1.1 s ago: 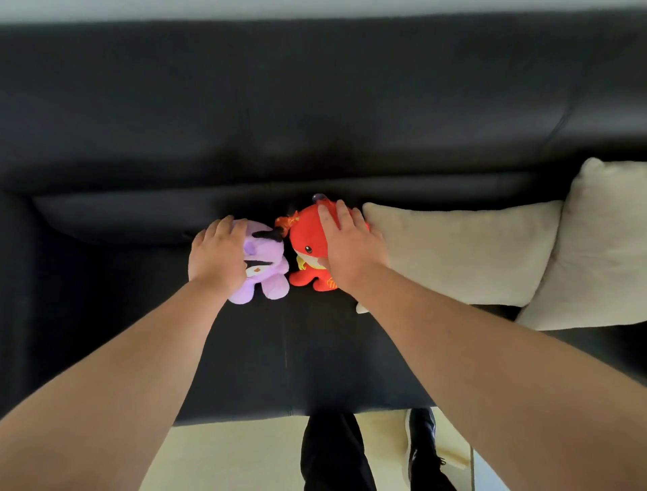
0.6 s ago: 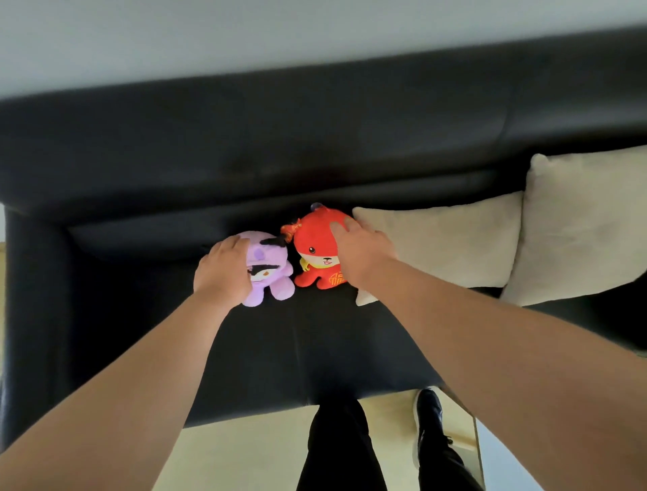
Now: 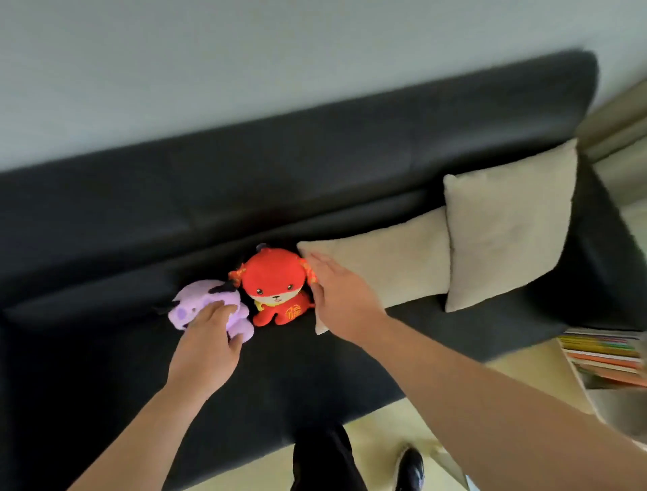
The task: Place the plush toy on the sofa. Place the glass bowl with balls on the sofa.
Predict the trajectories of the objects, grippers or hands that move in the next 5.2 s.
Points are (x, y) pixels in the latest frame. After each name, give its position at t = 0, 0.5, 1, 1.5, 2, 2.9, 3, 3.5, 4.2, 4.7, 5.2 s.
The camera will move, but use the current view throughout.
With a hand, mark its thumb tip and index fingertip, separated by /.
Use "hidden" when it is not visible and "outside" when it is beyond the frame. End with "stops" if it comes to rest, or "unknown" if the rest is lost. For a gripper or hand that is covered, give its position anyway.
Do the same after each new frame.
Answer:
left hand: (238, 331)/(233, 305) outside unknown
right hand: (316, 283)/(309, 248) outside unknown

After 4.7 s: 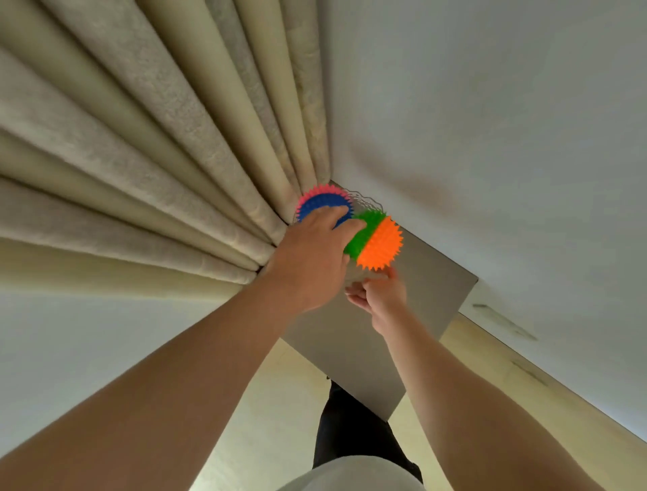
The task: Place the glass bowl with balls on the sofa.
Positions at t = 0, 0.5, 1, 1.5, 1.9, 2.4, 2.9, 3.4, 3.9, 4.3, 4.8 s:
glass bowl with colorful balls: (349, 241) (310, 323) outside outside hidden hidden hidden hidden hidden hidden outside
left hand: (344, 255)/(359, 217) (315, 490)/(303, 364) unknown
right hand: (370, 291)/(369, 266) (369, 423)/(349, 402) outside unknown

